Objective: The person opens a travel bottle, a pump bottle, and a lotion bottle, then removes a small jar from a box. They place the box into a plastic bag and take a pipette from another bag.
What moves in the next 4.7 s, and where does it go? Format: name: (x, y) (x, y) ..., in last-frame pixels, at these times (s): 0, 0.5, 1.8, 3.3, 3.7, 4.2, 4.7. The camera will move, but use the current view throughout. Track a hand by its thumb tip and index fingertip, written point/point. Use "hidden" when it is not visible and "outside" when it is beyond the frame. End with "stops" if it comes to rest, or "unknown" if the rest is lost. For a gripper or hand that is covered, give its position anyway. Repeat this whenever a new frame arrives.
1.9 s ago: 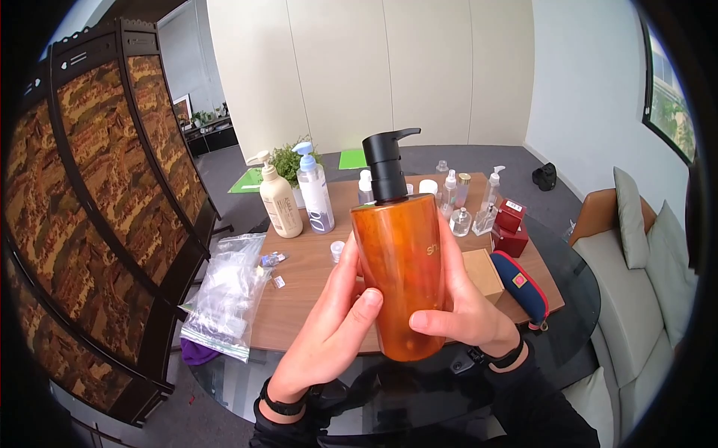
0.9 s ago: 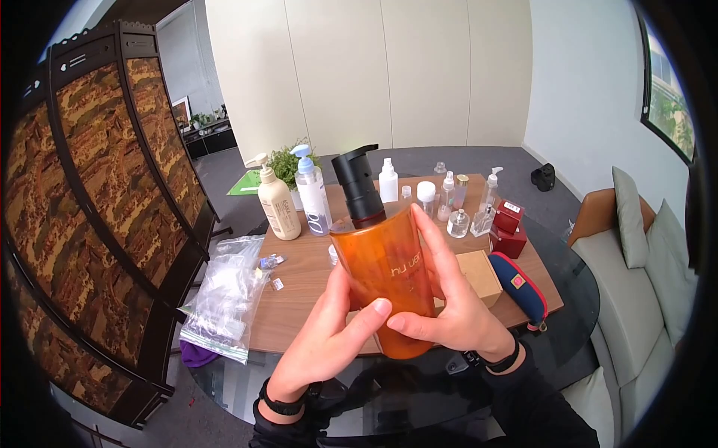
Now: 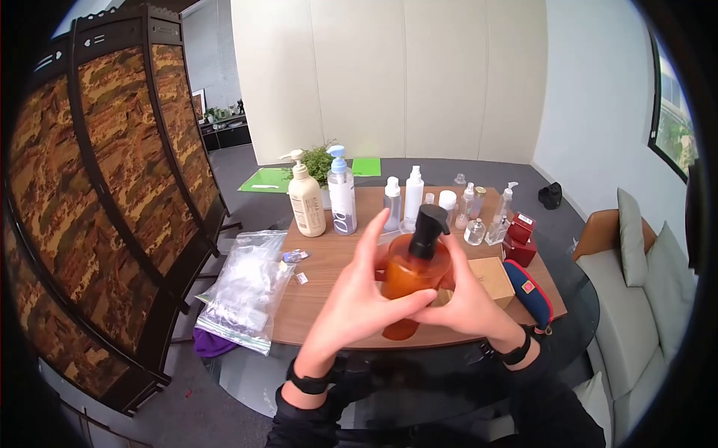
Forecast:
amber pump bottle: (411, 274) (393, 193) (369, 213) (366, 213) (364, 213) (366, 207) (366, 207)
left hand: (428, 294)/(380, 213) (402, 293)/(390, 254) (422, 310)/(416, 278) (428, 315)/(421, 283) stops
right hand: (411, 315)/(435, 224) (379, 194)/(401, 152) (359, 211)/(370, 177) (363, 209)/(376, 174) (353, 185)/(361, 172) (365, 173)/(368, 169) (357, 171)/(367, 162)

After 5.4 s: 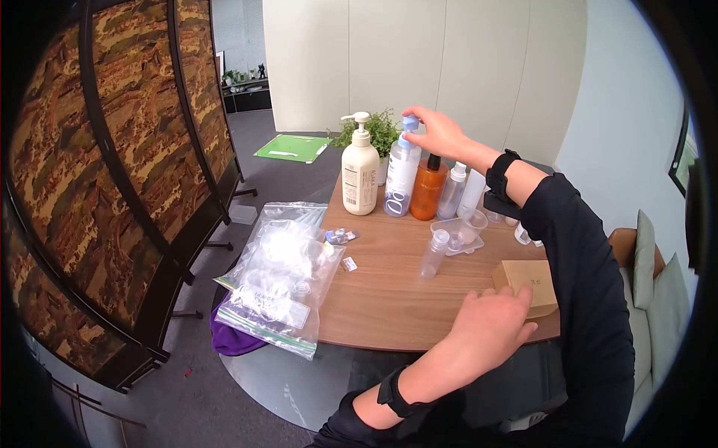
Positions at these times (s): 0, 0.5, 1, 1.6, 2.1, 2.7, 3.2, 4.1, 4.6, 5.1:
clear Dove bottle with blue pump: (402, 175) (441, 147) (579, 286) (523, 265) (515, 285) (504, 285) (495, 274) (511, 288) (515, 288) (519, 284)
left hand: (528, 325)/(521, 288) (531, 326)/(525, 289) (562, 310)/(558, 237) (553, 308)/(539, 232) (554, 263)/(542, 222) (548, 269)/(538, 237) (541, 260)/(513, 221) (556, 290)/(525, 221) (559, 288)/(520, 207) (548, 277)/(522, 207)
right hand: (409, 137)/(406, 115) (467, 85)/(467, 65) (617, 212)/(616, 171) (567, 291)/(550, 222) (551, 320)/(531, 255) (520, 322)/(521, 244) (499, 305)/(529, 242) (522, 326)/(534, 251) (532, 327)/(533, 251) (534, 320)/(539, 243)

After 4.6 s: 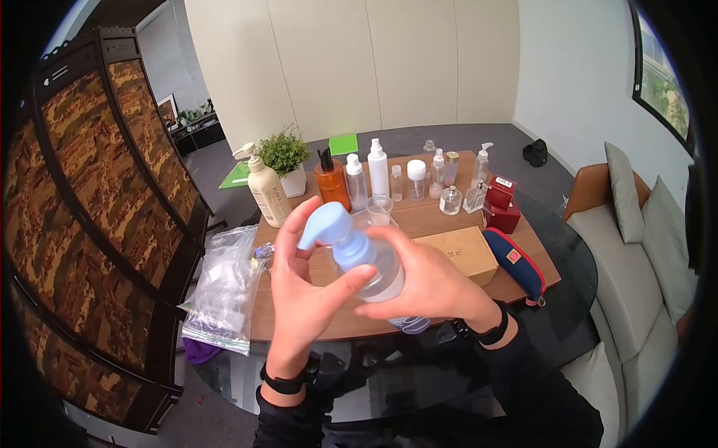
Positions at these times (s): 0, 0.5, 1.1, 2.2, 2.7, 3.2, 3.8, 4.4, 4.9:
clear Dove bottle with blue pump: (376, 272) (377, 268) (374, 280) (380, 282) (380, 288) (379, 288) (380, 286) (378, 291) (393, 327)
left hand: (372, 272)/(316, 201) (348, 264)/(312, 201) (253, 268)/(219, 213) (377, 292)/(325, 219) (358, 278)/(304, 205) (366, 286)/(310, 206) (359, 281)/(306, 208) (380, 293)/(317, 208) (376, 328)/(344, 225)
right hand: (361, 314)/(365, 235) (364, 306)/(372, 226) (371, 311)/(355, 246) (370, 327)/(362, 236) (367, 330)/(366, 241) (366, 332)/(366, 242) (365, 328)/(367, 238) (368, 332)/(363, 240) (403, 370)/(355, 281)

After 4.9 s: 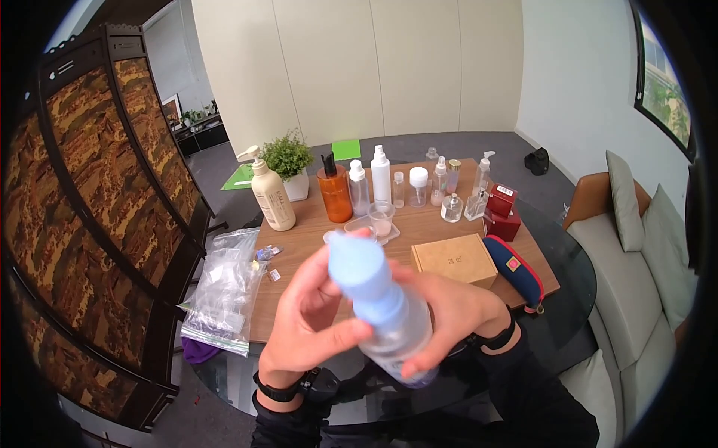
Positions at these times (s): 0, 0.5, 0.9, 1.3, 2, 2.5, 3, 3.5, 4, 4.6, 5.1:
clear Dove bottle with blue pump: (394, 330) (383, 318) (400, 349) (414, 363) (382, 176) (299, 190) (301, 195) (302, 186) stops
left hand: (378, 330)/(348, 230) (379, 321)/(343, 230) (377, 343)/(379, 239) (375, 347)/(399, 259) (421, 328)/(420, 300) (418, 330)/(415, 311) (413, 334)/(416, 314) (416, 330)/(421, 305) stops
right hand: (402, 373)/(358, 284) (381, 361)/(359, 279) (413, 384)/(360, 335) (448, 395)/(358, 364) (346, 139)/(366, 117) (270, 183)/(293, 150) (280, 187)/(291, 158) (284, 180)/(294, 148) (281, 180)/(293, 147) (258, 177)/(275, 152) (254, 175)/(267, 169)

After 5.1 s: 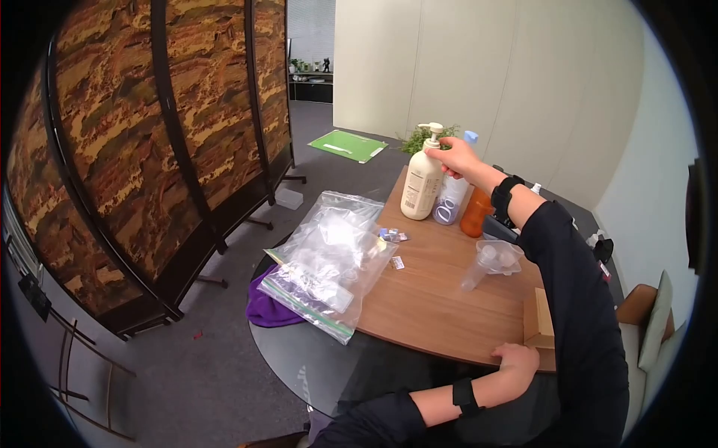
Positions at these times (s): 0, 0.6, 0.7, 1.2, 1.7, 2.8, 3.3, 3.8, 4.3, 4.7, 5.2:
cream lotion pump bottle: (423, 181) (491, 129) (542, 141) (576, 310) (565, 300) (562, 289) (553, 304) (546, 318) stops
left hand: (515, 362)/(523, 345) (514, 370)/(524, 348) (516, 375)/(523, 352) (580, 357)/(586, 296) (575, 297)/(572, 261) (593, 338)/(601, 274) (588, 307)/(588, 251) (586, 305)/(580, 243) (580, 308)/(570, 247) (581, 306)/(579, 247) (585, 288)/(567, 229)
right hand: (428, 152)/(436, 152) (541, 95)/(528, 104) (603, 111)/(581, 114) (631, 269)/(612, 260) (592, 321)/(593, 254) (573, 310)/(594, 254) (574, 328)/(586, 261) (559, 352)/(572, 277) (554, 350)/(571, 279) (554, 345)/(573, 274) (551, 346)/(570, 280)

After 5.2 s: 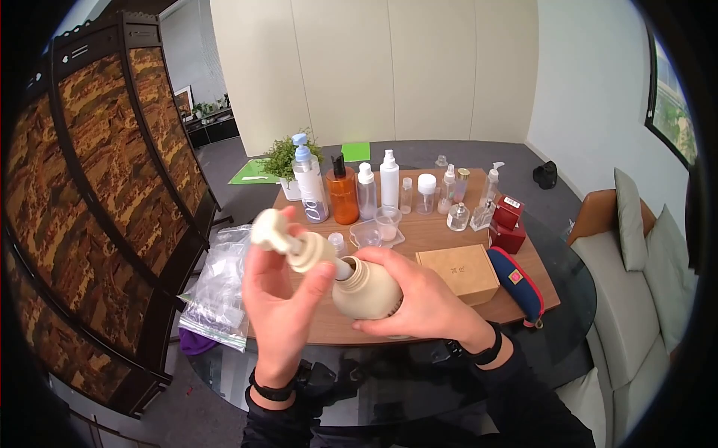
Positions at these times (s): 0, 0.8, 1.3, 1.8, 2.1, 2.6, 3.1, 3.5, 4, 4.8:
cream lotion pump bottle: (368, 291) (397, 280) (382, 295) stops
left hand: (326, 265)/(287, 214) (222, 275)/(191, 225) (375, 299)/(342, 239) (370, 294)/(330, 222) (368, 286)/(320, 218) (368, 288)/(323, 217) (364, 287)/(313, 216) (365, 288)/(317, 214) (370, 288)/(320, 216) (369, 288)/(323, 218)
right hand: (361, 325)/(359, 252) (386, 302)/(380, 251) (374, 325)/(370, 254) unknown

